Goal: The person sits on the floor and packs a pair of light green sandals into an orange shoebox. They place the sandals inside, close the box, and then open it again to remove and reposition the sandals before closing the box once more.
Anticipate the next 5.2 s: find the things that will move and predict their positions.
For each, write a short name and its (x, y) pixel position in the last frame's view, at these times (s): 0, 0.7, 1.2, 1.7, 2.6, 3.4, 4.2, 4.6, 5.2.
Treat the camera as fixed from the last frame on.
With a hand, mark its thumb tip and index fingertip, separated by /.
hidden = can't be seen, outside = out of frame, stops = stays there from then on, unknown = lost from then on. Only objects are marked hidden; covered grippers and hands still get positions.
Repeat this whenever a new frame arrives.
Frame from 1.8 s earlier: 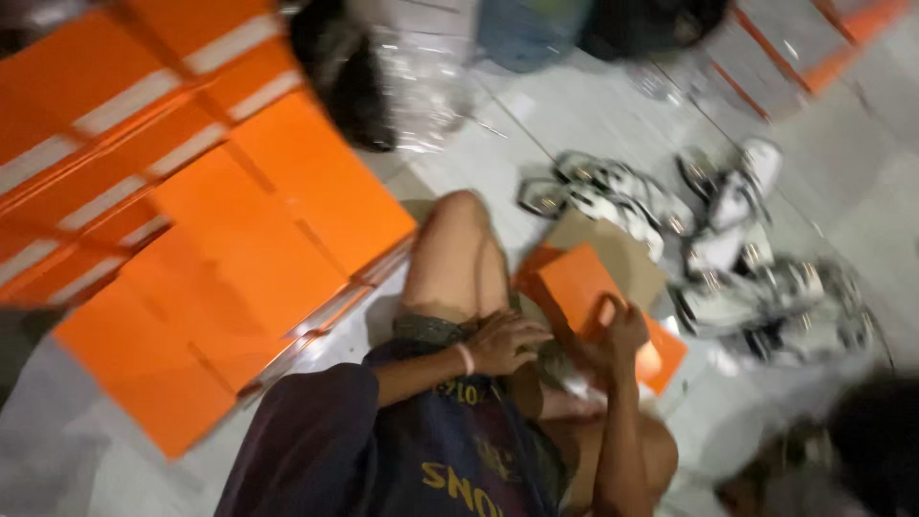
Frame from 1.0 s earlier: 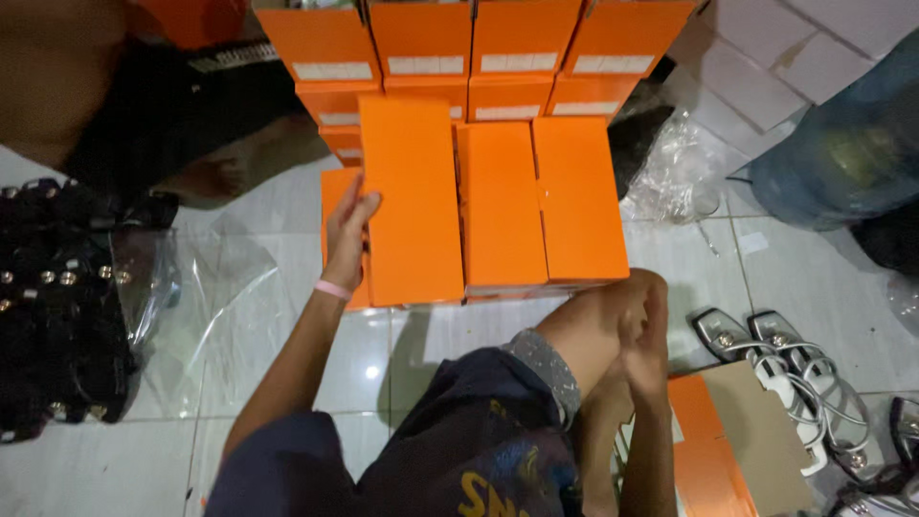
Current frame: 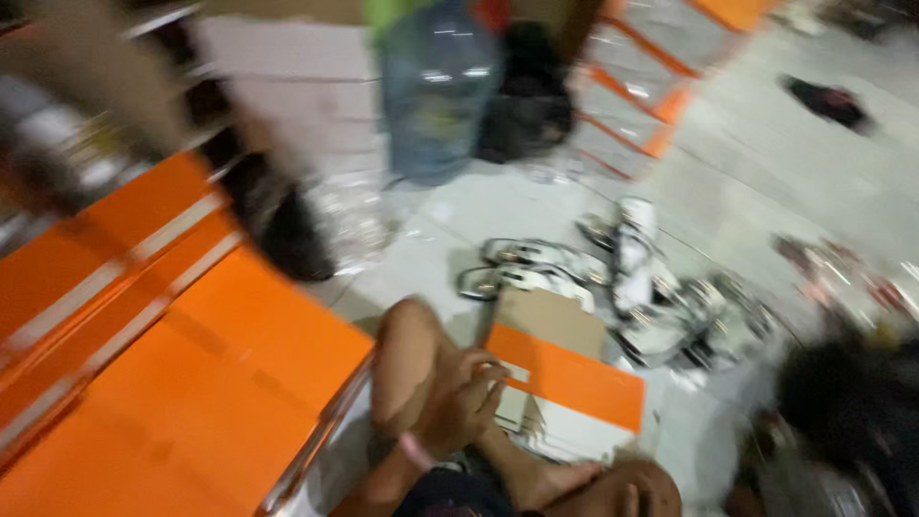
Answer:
orange fold-up shoebox with brown interior: (563, 373) (544, 371) (609, 394) (576, 358) (621, 370) (610, 364) (608, 352) (603, 340) (605, 350)
left hand: (498, 388)/(502, 375) (509, 399)/(526, 403) (535, 417)/(581, 399) (554, 315)/(545, 285) (598, 330)/(610, 317) (613, 345)/(603, 326) (593, 290)/(593, 288) (546, 294)/(537, 292) (541, 351)/(532, 325)
right hand: (608, 476)/(617, 452) outside outside/(655, 509) (612, 392)/(621, 388) (688, 378)/(700, 373) (659, 372)/(691, 358) (631, 383)/(652, 365) (620, 365)/(638, 343) (693, 312)/(709, 316)

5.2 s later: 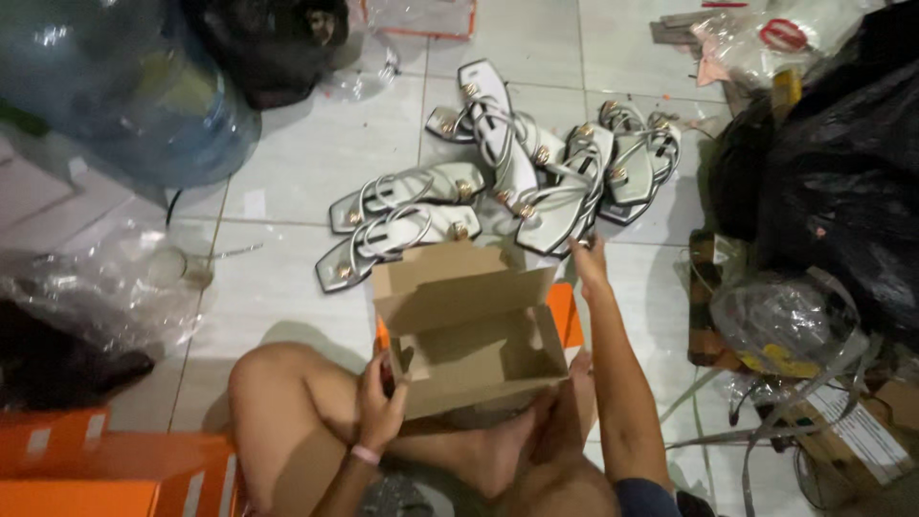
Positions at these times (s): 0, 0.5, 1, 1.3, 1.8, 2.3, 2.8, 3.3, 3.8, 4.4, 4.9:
orange fold-up shoebox with brown interior: (471, 345) (485, 333) (360, 347) stops
light green strappy sandal with gold ornament: hidden (580, 193) (624, 324) (591, 389) (596, 350) (554, 366) (458, 442) (434, 469) (444, 459) stops
light green strappy sandal with gold ornament: hidden hidden (627, 363) (613, 457) (657, 461) (658, 480) (643, 428) stops
light green strappy sandal with gold ornament: (564, 192) (545, 173) (547, 213) stops
left hand: (408, 373)/(387, 345) (415, 351)/(405, 326) (381, 334)/(342, 304) (548, 434)/(534, 377) (593, 368)/(594, 353) (549, 374)/(555, 364) (440, 446)/(445, 439) (434, 469)/(439, 467) (431, 472)/(438, 466) (436, 487)/(437, 482) (412, 483)/(417, 475)
right hand: (566, 226)/(590, 216) (575, 189)/(586, 193) (661, 376)/(664, 356) (652, 461)/(645, 433) (683, 476)/(683, 436) (613, 374)/(596, 377) (599, 468)/(604, 446) outside (461, 466)/(460, 463) (455, 490)/(458, 471) outside/(459, 510)

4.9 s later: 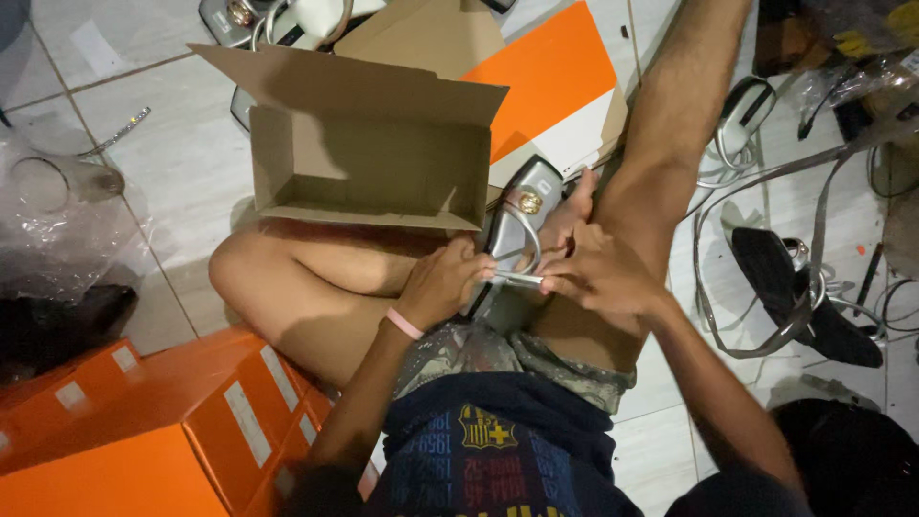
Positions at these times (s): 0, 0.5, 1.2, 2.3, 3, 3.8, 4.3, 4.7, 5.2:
light green strappy sandal with gold ornament: (513, 241) (511, 240) (527, 264) (530, 280) (534, 286) stops
left hand: (489, 273)/(491, 264) (506, 278)/(501, 274) (529, 297)/(526, 284) (544, 315)/(525, 305) (537, 303)/(533, 294) (538, 324)/(527, 315) (541, 322)/(531, 314) (526, 321)/(518, 324) (522, 318)/(513, 315)
right hand: (548, 286)/(543, 280) (525, 287)/(524, 288) (545, 301)/(543, 299) (543, 318)/(538, 311) (544, 313)/(540, 304) (551, 330)/(552, 321) (548, 329)/(543, 314) (559, 337)/(565, 319) (562, 328)/(547, 314)

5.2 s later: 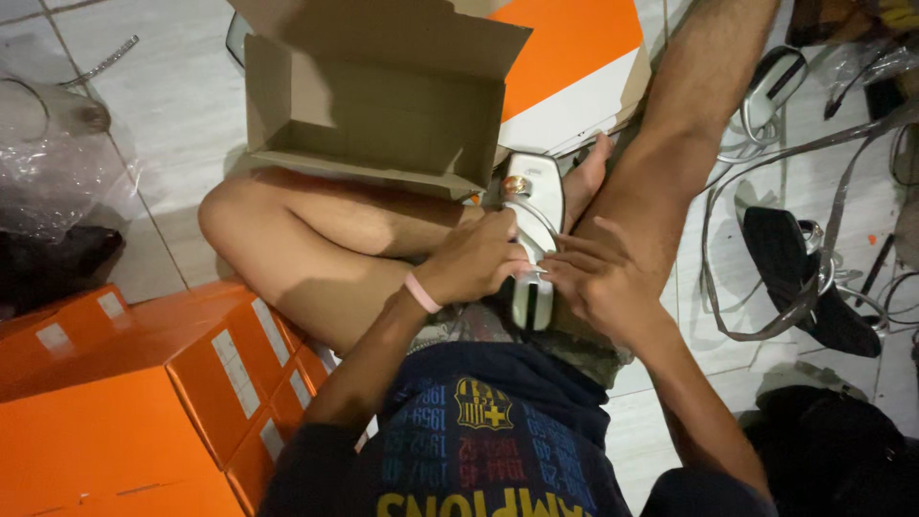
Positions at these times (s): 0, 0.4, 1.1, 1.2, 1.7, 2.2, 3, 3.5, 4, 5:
light green strappy sandal with gold ornament: (533, 241) (502, 221) (506, 245) stops
left hand: (524, 271)/(515, 269) (488, 244)/(486, 244) (501, 283)/(493, 286) (500, 286)/(493, 289) (523, 293)/(523, 279) (516, 281)/(516, 277) (499, 282)/(504, 276) (498, 286)/(496, 279) (500, 289)/(500, 283) (492, 293)/(492, 289)
right hand: (565, 285)/(550, 269) (666, 266)/(665, 249) (537, 301)/(536, 290) (537, 302)/(537, 291) (539, 291)/(532, 285) (529, 293)/(523, 280) (523, 291)/(519, 276) (537, 302)/(533, 290) (529, 305)/(526, 291) (532, 308)/(530, 310)

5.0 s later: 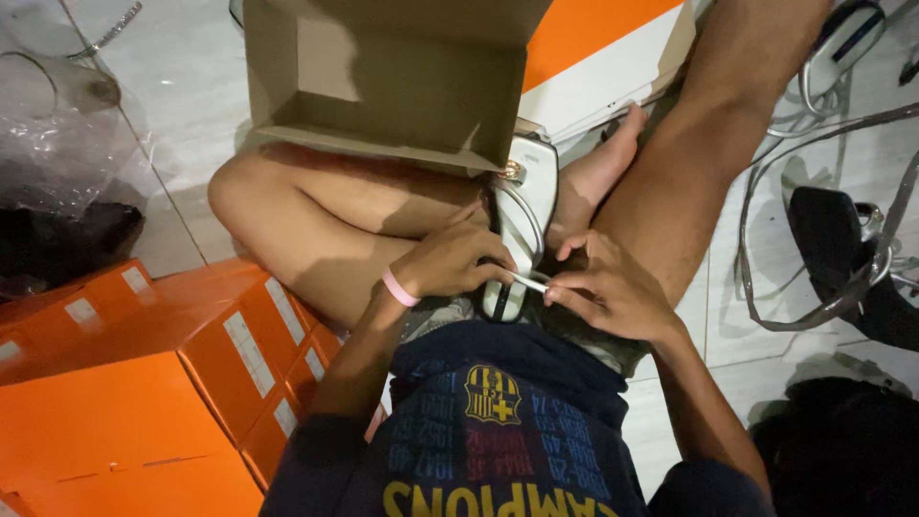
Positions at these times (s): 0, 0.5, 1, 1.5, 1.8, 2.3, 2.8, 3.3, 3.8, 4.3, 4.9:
orange fold-up shoebox with brown interior: (385, 75) (385, 75) (385, 75) (385, 75) (385, 75) (394, 62) (480, 99) (481, 92) (483, 96) (490, 89) (540, 89)
light green strappy sandal with gold ornament: (520, 227) (520, 227) (521, 228) (522, 229) (553, 229) (629, 188) (514, 129) (511, 97) stops
light green strappy sandal with gold ornament: (836, 53) (836, 53) (836, 53) (836, 53) (836, 53) (836, 53) (836, 53) (836, 53) (827, 98) (887, 115) (819, 288)
left hand: (509, 278)/(510, 273) (504, 281)/(502, 273) (480, 262)/(486, 217) (492, 263)/(500, 237) (504, 268)/(512, 237) (378, 160)/(383, 137) (456, 186)/(462, 165) (466, 176)/(467, 156) (477, 185)/(473, 160) (487, 190)/(466, 165) (563, 266)/(551, 263)
right hand: (552, 295)/(550, 296) (538, 295)/(540, 293) (552, 279)/(545, 260) (509, 303)/(523, 272) (563, 307)/(566, 272) (689, 263)/(682, 214) (577, 124)/(553, 70) (768, 138)/(811, 137) (754, 135)/(791, 141) (865, 198)/outside outside

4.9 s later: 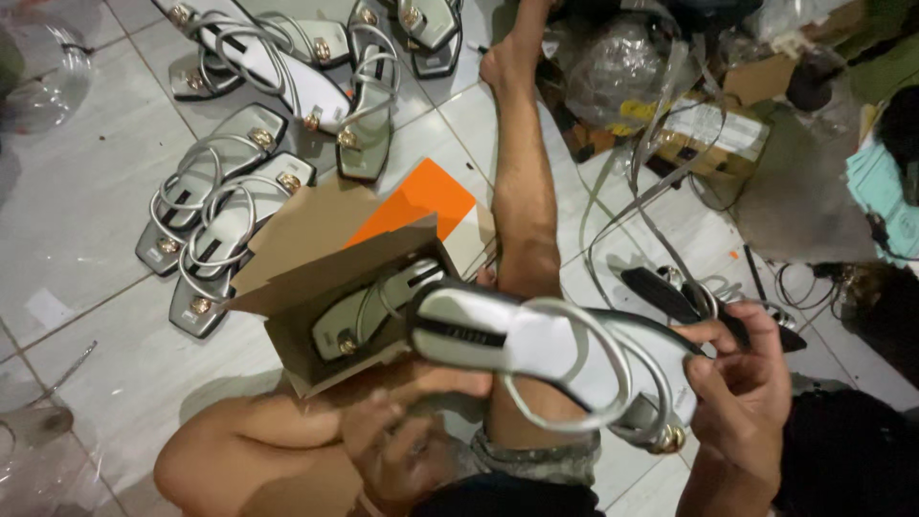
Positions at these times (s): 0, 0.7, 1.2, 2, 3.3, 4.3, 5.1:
light green strappy sandal with gold ornament: (560, 356) (544, 340) (520, 345) (518, 342) (498, 368) stops
left hand: (441, 411)/(427, 412) (491, 391)/(485, 358) (524, 353)/(528, 337) (522, 393)/(505, 382) (482, 371)/(478, 343) (525, 379)/(527, 371) (533, 363)/(533, 351)
right hand: (692, 356)/(724, 304) (637, 339)/(661, 303) (614, 345)/(642, 310) (612, 334)/(628, 304) (584, 353)/(606, 343) (541, 374)/(541, 358) (548, 362)/(537, 355)

